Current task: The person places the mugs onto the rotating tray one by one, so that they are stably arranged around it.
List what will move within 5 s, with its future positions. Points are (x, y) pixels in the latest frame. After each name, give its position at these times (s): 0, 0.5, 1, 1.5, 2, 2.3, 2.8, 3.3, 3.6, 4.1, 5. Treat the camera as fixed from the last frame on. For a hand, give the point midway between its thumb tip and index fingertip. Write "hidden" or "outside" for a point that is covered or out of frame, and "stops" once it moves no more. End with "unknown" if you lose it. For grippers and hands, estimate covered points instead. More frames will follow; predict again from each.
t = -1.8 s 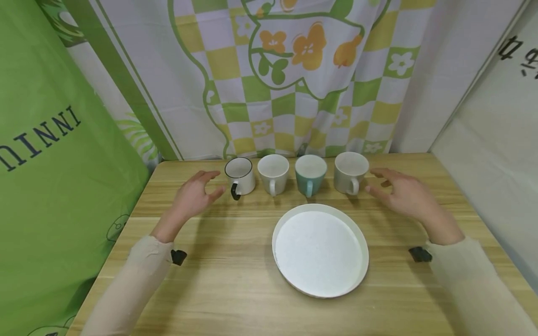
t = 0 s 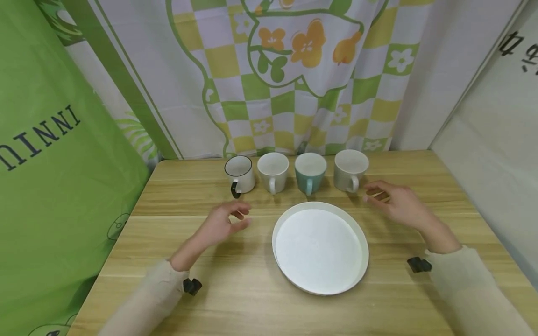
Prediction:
left hand: (256, 214) (267, 226) (273, 232) (278, 236) stops
right hand: (367, 192) (366, 193) (365, 188) (364, 182) (357, 181) (357, 181) (358, 179) (358, 181) (358, 180) (362, 180) (367, 190)

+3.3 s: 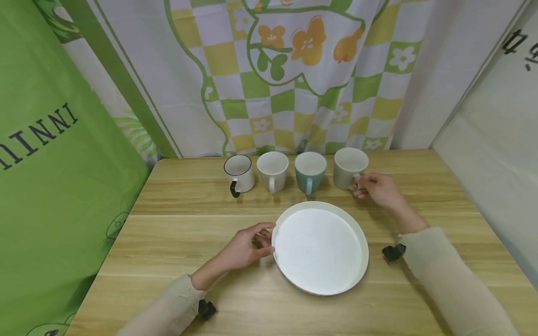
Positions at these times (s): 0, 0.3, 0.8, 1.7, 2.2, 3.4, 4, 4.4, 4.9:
large white ceramic mug: (350, 168) (350, 168) (354, 167) (354, 174) (348, 182) (305, 207) (298, 213) stops
right hand: (359, 180) (359, 180) (362, 180) (367, 190) (364, 201) (329, 225) (321, 229) (321, 227) (321, 224)

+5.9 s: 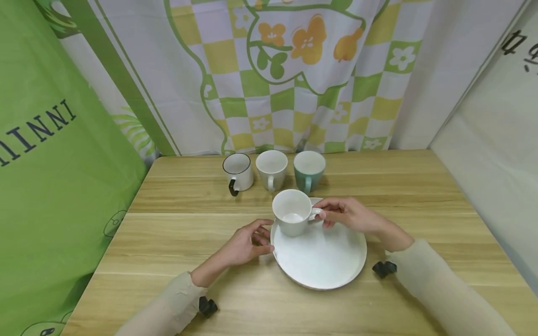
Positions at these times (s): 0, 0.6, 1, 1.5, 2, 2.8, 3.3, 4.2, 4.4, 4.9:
right hand: (320, 213) (318, 203) (326, 194) (331, 189) (331, 185) (322, 184) (318, 185) (313, 187) (314, 187) (322, 186)

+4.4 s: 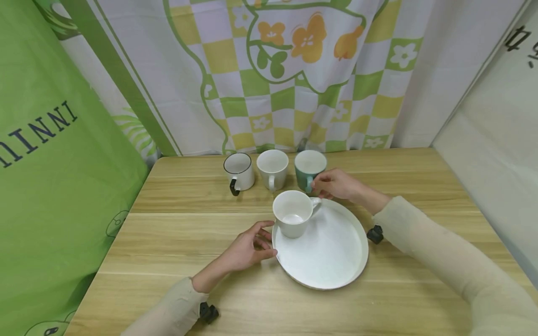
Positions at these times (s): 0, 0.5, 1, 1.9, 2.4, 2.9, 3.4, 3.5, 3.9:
teal mug with white interior: (310, 170) (312, 169) (313, 169) (314, 169) (314, 169) (314, 170) (315, 169) (317, 168) (326, 166)
right hand: (315, 187) (323, 185) (326, 184) (328, 179) (330, 178) (331, 178) (333, 178) (335, 178) (343, 177)

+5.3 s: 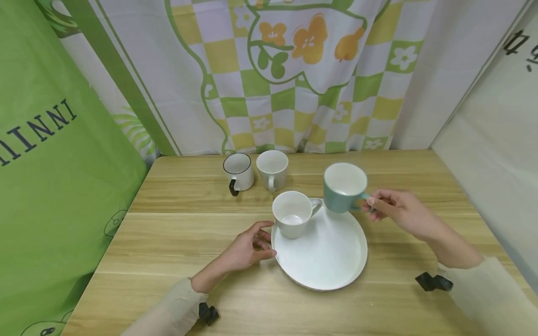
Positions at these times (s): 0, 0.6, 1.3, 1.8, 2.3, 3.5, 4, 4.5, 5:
teal mug with white interior: (345, 188) (345, 201) (338, 211) stops
left hand: (279, 236) (279, 236) (279, 236) (279, 236) (279, 236) (279, 235) (277, 233) (261, 216) (241, 199)
right hand: (369, 204) (371, 219) (365, 228) (361, 226) (360, 216) (361, 209) (367, 212) (370, 219) (368, 226)

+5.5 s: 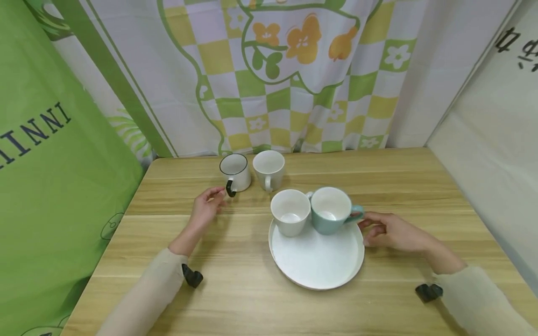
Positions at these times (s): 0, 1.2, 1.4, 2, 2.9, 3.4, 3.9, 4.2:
white mug with black rim and handle: (235, 173) (236, 172) (236, 172) (234, 172) (236, 175) (238, 176) (251, 184) (261, 188)
left hand: (229, 189) (239, 184) (239, 184) (235, 186) (234, 192) (234, 195) (244, 206) (252, 214)

